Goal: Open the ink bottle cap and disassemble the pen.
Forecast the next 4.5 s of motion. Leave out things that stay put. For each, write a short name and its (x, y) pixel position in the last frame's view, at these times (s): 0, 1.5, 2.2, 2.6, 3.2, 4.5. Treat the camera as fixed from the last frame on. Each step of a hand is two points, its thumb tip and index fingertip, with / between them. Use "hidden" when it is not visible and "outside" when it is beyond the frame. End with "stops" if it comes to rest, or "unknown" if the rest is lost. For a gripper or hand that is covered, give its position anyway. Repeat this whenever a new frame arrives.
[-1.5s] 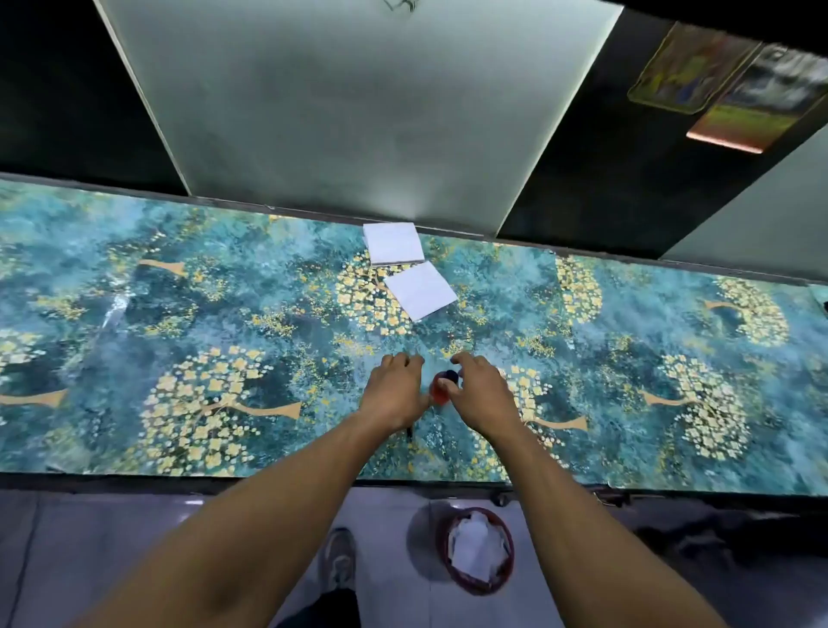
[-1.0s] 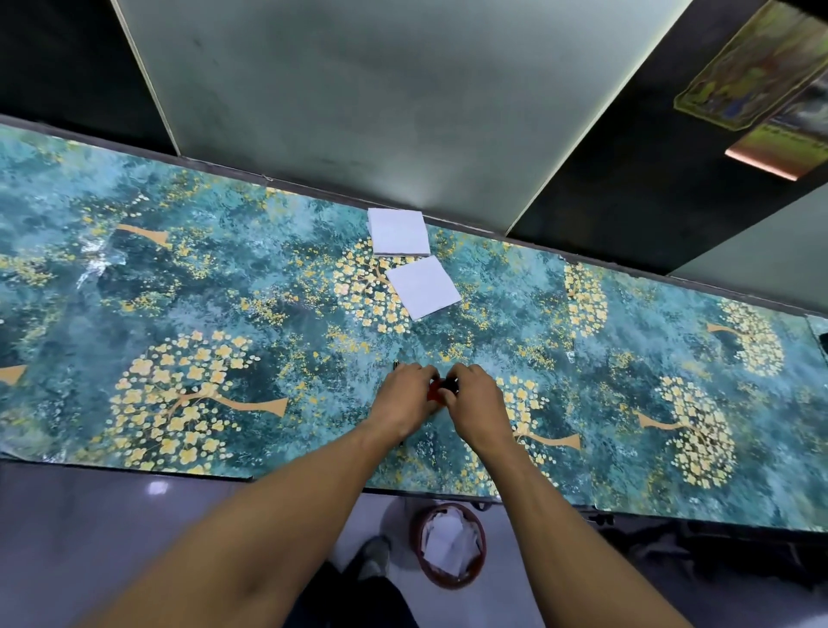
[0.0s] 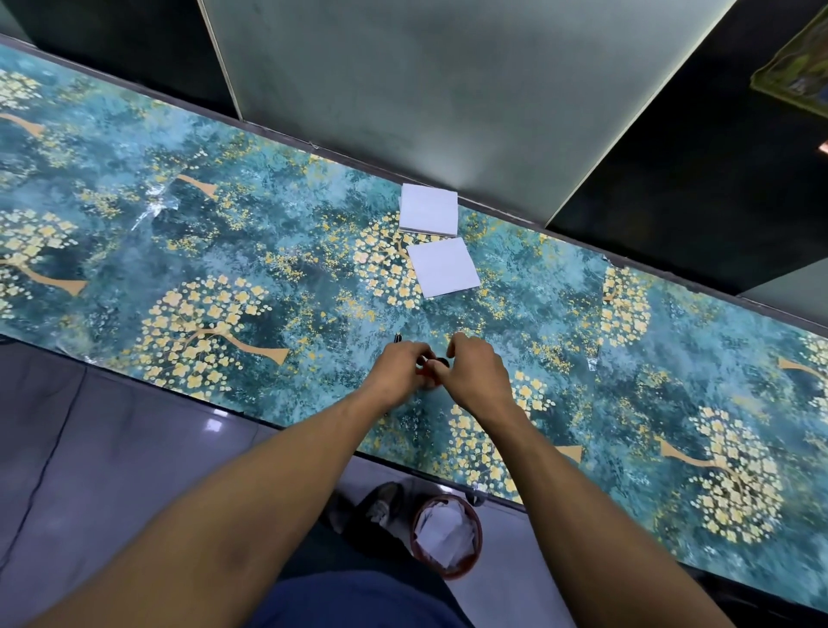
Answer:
black ink bottle cap: (441, 363) (440, 360) (446, 355) (469, 377) (464, 384) (464, 384)
black pen cap: (397, 339) (397, 339) (397, 339) (397, 339) (397, 339) (385, 322)
black pen barrel: (382, 392) (382, 392) (382, 392) (382, 392) (382, 392) (375, 350)
left hand: (428, 384)/(431, 366) (428, 385)/(432, 364) (432, 387)/(432, 363) (432, 386)/(431, 358) (401, 378)/(386, 365) (383, 357)/(374, 361)
right hand: (432, 363)/(451, 357) (431, 373)/(440, 362) (443, 364)/(445, 354) (469, 386)/(469, 376) (466, 355)/(468, 331) (371, 314)/(389, 327)

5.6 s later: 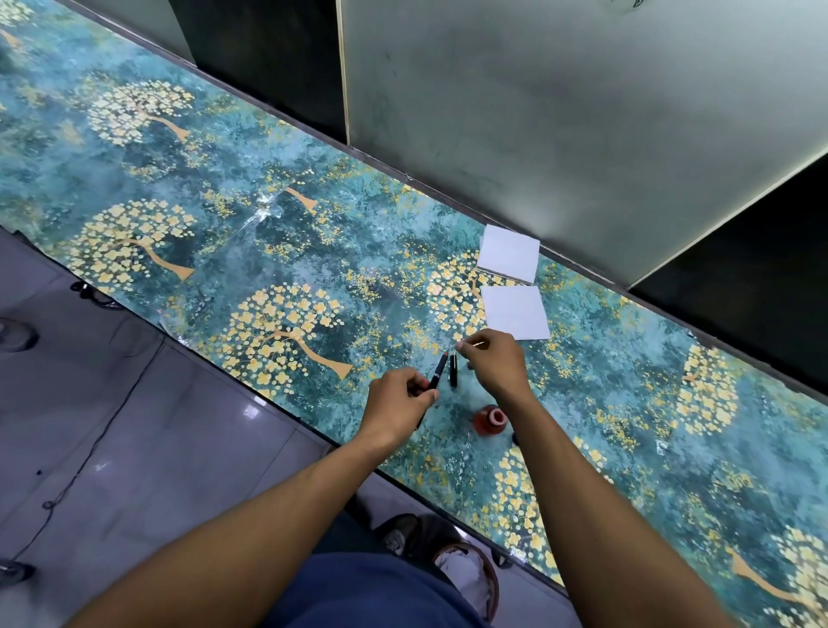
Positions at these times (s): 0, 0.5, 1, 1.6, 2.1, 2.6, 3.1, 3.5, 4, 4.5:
black pen barrel: (431, 388) (447, 406) (445, 405) (430, 403) (459, 393) (483, 374) (479, 378) (472, 381) (450, 386) (427, 397)
black pen nib section: (441, 366) (462, 375) (462, 371) (471, 372) hidden hidden hidden (465, 378) stops
ink absorber with red plunger: hidden hidden hidden hidden hidden hidden hidden (454, 362) (415, 363) (412, 390)
left hand: (438, 390)/(428, 393) (460, 392)/(453, 392) (459, 392)/(452, 391) (441, 392)/(433, 395) (459, 376)/(456, 381) (457, 368)/(463, 377) (454, 376)/(456, 379) (452, 362)/(450, 360) (408, 349)/(403, 346) (408, 373)/(405, 369)
right hand: (458, 342)/(463, 350) (460, 362)/(469, 365) (460, 359)/(463, 354) (476, 373)/(477, 359) (461, 373)/(462, 369) (481, 381)/(480, 374) (478, 384)/(480, 381) (479, 391)/(484, 388) (460, 395)/(464, 396) (448, 401)/(443, 407)

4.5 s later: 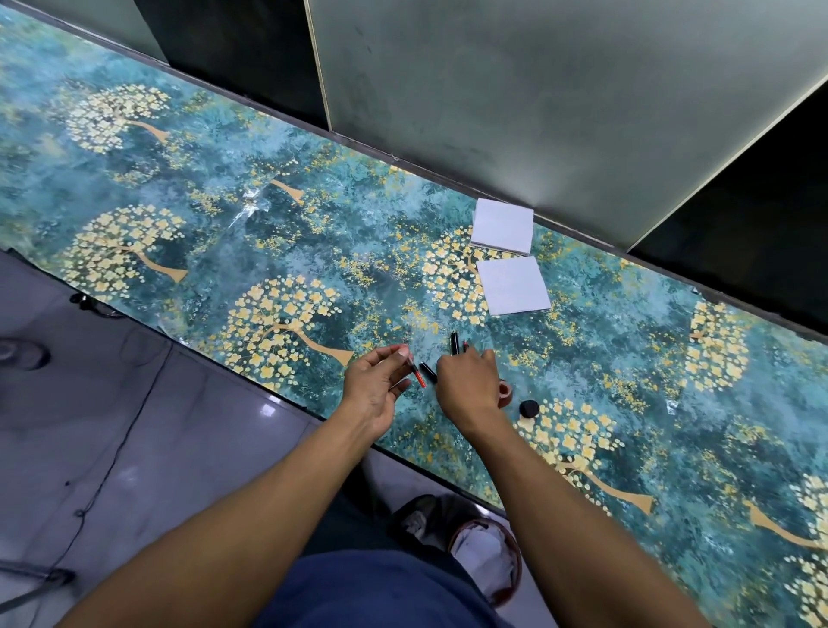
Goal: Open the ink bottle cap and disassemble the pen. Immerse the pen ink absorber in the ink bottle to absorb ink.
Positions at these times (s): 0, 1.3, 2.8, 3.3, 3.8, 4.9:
ink absorber with red plunger: (414, 369) (517, 400) (511, 391) stops
left hand: (408, 353)/(405, 349) (527, 399)/(523, 404) (514, 394)/(515, 401) (515, 391)/(514, 397) (513, 390)/(514, 396) (509, 394)/(506, 399)
right hand: (452, 378)/(447, 385) (533, 401)/(532, 405) (521, 393)/(523, 394) (517, 389)/(521, 390) (523, 389)/(526, 394) (516, 392)/(519, 396)

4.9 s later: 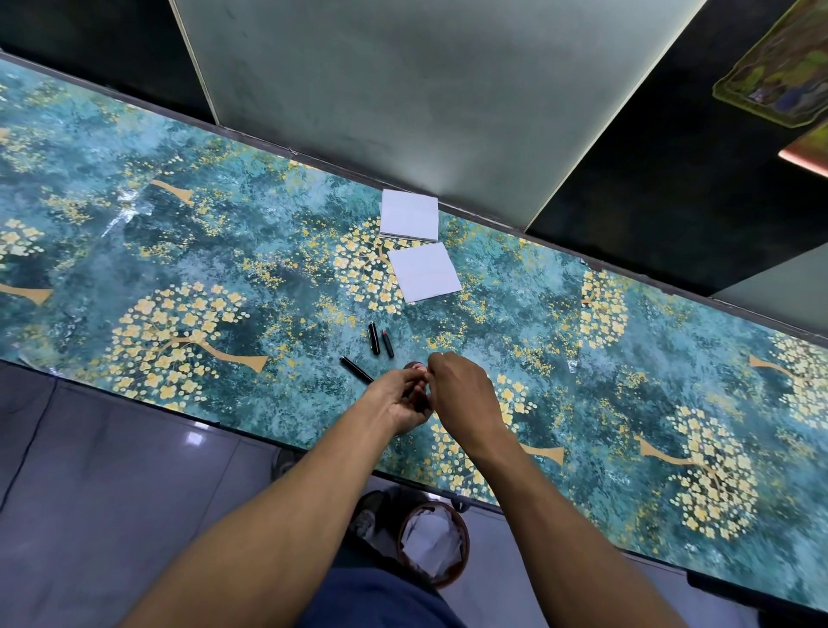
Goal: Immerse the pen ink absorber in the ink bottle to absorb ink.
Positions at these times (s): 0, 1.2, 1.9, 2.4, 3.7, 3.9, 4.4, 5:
left hand: (428, 375)/(425, 380) (427, 375)/(423, 377) (426, 373)/(426, 377) (426, 375)/(425, 378) (426, 376)/(421, 379) (426, 375)/(424, 379) (426, 382)/(424, 387) (419, 398)/(417, 396)
right hand: (432, 371)/(436, 375) (433, 377)/(430, 370) (429, 373)/(428, 368) (429, 377)/(424, 369) (425, 368)/(428, 369) (428, 368)/(428, 368) (423, 374)/(432, 387) (439, 392)/(446, 418)

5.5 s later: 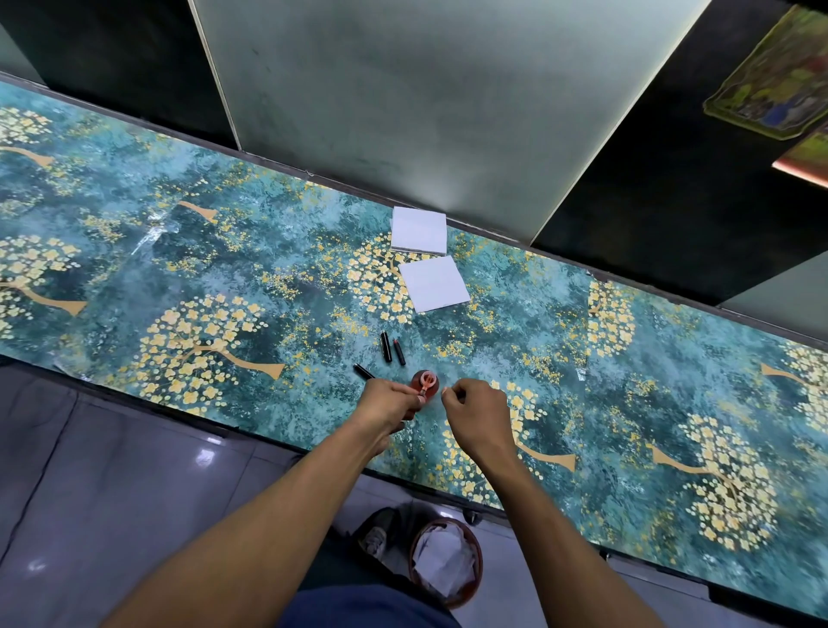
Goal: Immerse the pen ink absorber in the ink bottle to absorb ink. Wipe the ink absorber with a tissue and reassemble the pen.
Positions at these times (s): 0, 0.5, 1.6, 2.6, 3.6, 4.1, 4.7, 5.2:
ink absorber with red plunger: (424, 390) (425, 388) (434, 376) (432, 374) (430, 373) (434, 377) (428, 388) (423, 383)
left hand: (423, 404)/(421, 402) (424, 399)/(423, 396) (442, 381)/(436, 384) (441, 380)/(430, 380) (439, 379)/(426, 375) (444, 383)/(440, 388) (431, 400)/(428, 399) (419, 393)/(423, 391)
right hand: (448, 390)/(450, 410) (440, 385)/(441, 395) (440, 381)/(442, 383) (443, 375)/(439, 370) (440, 373)/(441, 371) (440, 375)/(452, 393) (453, 369)/(461, 394) (451, 328)/(463, 348)

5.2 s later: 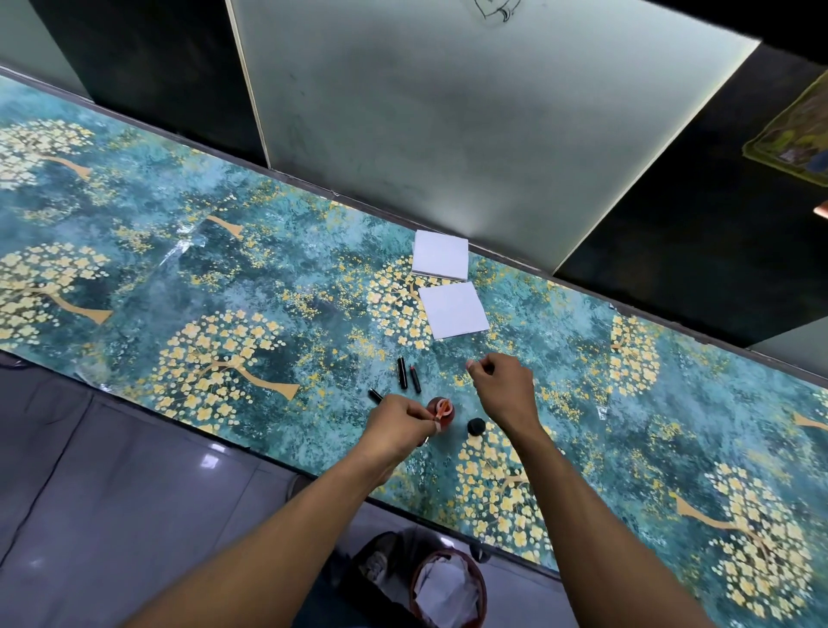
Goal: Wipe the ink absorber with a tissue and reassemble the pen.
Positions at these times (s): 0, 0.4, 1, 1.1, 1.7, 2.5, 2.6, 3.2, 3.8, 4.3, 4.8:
ink absorber with red plunger: (440, 417) (434, 404) (426, 400) (427, 397) (430, 350) (453, 382) (454, 396) (461, 405) (468, 414) (462, 405) (448, 383)
single white tissue: (454, 309) (454, 309) (446, 303) (447, 305) (454, 334) (470, 372) (467, 382) (469, 394) (487, 398) (496, 387) (503, 370)
left hand: (435, 427)/(440, 426) (433, 415)/(433, 415) (425, 411)/(426, 417) (427, 407)/(428, 411) (429, 360)/(433, 362) (447, 395)/(455, 389) (452, 404)/(462, 394) (453, 422)/(465, 412) (462, 425)/(468, 418) (457, 419)/(459, 414) (447, 398)/(446, 393)
right hand: (471, 360)/(482, 382) (443, 334)/(450, 337) (457, 325)/(456, 327) (457, 323)/(457, 329) (474, 336)/(480, 348) (472, 379)/(464, 370) (464, 383)/(457, 378) (473, 393)/(455, 397) (492, 395)/(476, 402) (505, 387)/(491, 376) (517, 379)/(511, 369)

